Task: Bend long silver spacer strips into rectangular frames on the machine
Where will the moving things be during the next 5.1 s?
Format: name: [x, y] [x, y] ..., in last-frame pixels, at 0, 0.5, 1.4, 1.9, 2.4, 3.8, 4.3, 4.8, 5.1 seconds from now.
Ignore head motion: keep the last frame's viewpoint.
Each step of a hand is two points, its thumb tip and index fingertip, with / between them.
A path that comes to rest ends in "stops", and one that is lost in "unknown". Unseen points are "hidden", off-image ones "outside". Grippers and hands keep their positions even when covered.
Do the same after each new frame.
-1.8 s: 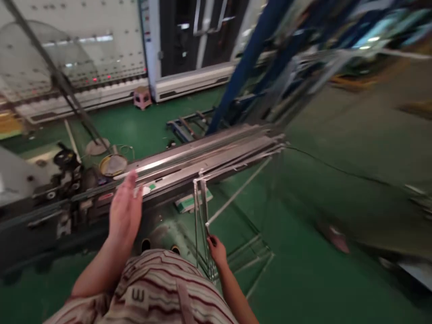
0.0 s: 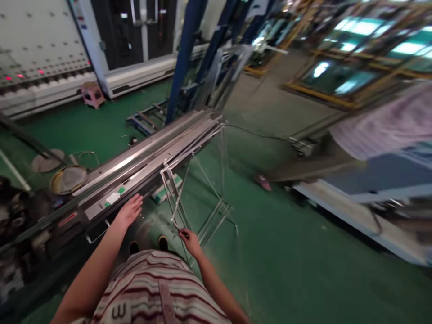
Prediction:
long silver spacer strip bent into a frame: [182, 189] [183, 196] [132, 203] [112, 180] [138, 149] [20, 229] [72, 202] [9, 242] outside
left hand: [142, 198]/[140, 195] [188, 206]/[187, 211] unknown
right hand: [180, 232]/[179, 233] [181, 262]/[183, 263] [144, 198]/[150, 194] [125, 168]/[131, 165] [154, 145]/[161, 140] [80, 196]/[93, 194] [114, 162]/[130, 154] [99, 165]/[100, 172] [77, 187]/[75, 192]

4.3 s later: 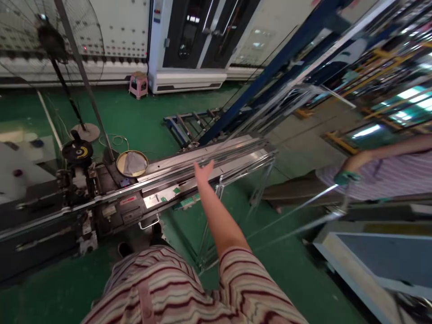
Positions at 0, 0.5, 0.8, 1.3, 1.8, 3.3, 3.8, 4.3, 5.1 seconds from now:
long silver spacer strip bent into a frame: [138, 186] [91, 207] [68, 221] outside outside [223, 163] [221, 163] [221, 165] [225, 164]
right hand: [195, 163]/[211, 161] [181, 162]/[179, 168] [159, 177]/[156, 181] [102, 203]/[100, 209] [28, 232]/[25, 239] unknown

